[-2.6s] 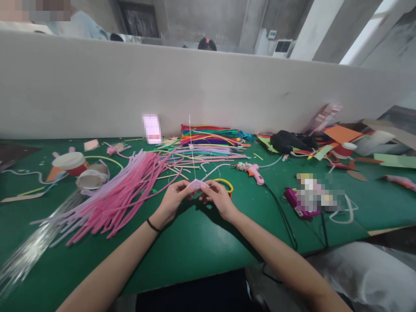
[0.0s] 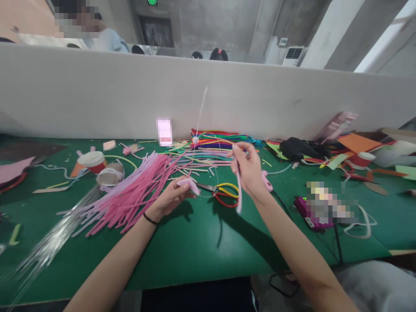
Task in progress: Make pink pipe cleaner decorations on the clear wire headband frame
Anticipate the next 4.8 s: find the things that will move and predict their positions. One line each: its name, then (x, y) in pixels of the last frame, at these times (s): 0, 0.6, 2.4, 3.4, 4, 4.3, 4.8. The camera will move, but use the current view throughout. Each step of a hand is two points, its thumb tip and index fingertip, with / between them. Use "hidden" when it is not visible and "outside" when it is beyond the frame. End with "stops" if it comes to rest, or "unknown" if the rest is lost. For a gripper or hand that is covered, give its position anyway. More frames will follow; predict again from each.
clear wire frame with pink decoration: (190, 181) (190, 180) (196, 210) (196, 210) (198, 212) (200, 212) (200, 216)
pale pink pipe cleaner: (239, 182) (207, 204) (203, 192) (198, 195) stops
left hand: (191, 186)/(192, 187) (192, 181)/(193, 183) (187, 194)/(190, 186) (187, 196)/(187, 197) (191, 192)/(192, 194) (190, 189)/(189, 192) (194, 190)/(194, 193)
right hand: (235, 148)/(236, 149) (211, 183)/(212, 178) (220, 180)/(215, 176) (211, 184)/(211, 181) (208, 188)/(203, 187) (205, 191)/(199, 186) (202, 195)/(200, 192)

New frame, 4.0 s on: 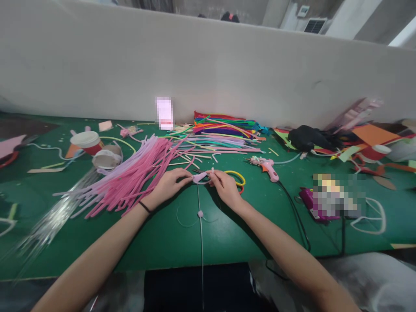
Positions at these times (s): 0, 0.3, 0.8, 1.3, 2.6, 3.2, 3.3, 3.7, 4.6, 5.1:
pale pink pipe cleaner: (202, 183) (200, 184) (200, 184) (200, 180) (196, 179) (200, 176) (201, 176) (199, 175) (195, 177) (196, 178)
right hand: (211, 175)/(205, 174) (208, 178)/(201, 172) (204, 182)/(203, 179) (202, 180)/(197, 174) (200, 181)/(195, 181) (201, 179)/(199, 180) (201, 178)/(199, 178) (201, 177)/(199, 176) (200, 176)/(198, 176) (204, 172)/(205, 174)

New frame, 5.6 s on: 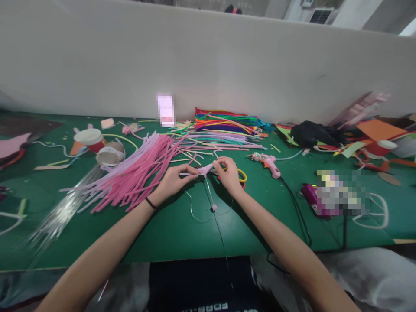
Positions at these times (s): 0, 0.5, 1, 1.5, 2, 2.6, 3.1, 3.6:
clear wire frame with pink decoration: (210, 193) (212, 185) (213, 183) (204, 191) (204, 172) (192, 181) (191, 185) (190, 186)
pale pink pipe cleaner: (199, 173) (200, 172) (201, 171) (193, 176) (184, 162) (179, 169) stops
left hand: (199, 177)/(198, 175) (193, 176)/(191, 178) (193, 175)/(189, 177) (194, 170)/(194, 166) (204, 158)/(204, 153) (197, 163)/(201, 159) unknown
right hand: (214, 163)/(215, 165) (221, 163)/(222, 165) (220, 163)/(221, 164) (208, 163)/(211, 164) (207, 138)/(208, 141) (197, 151)/(198, 147) (197, 158)/(196, 152) (199, 162)/(198, 157)

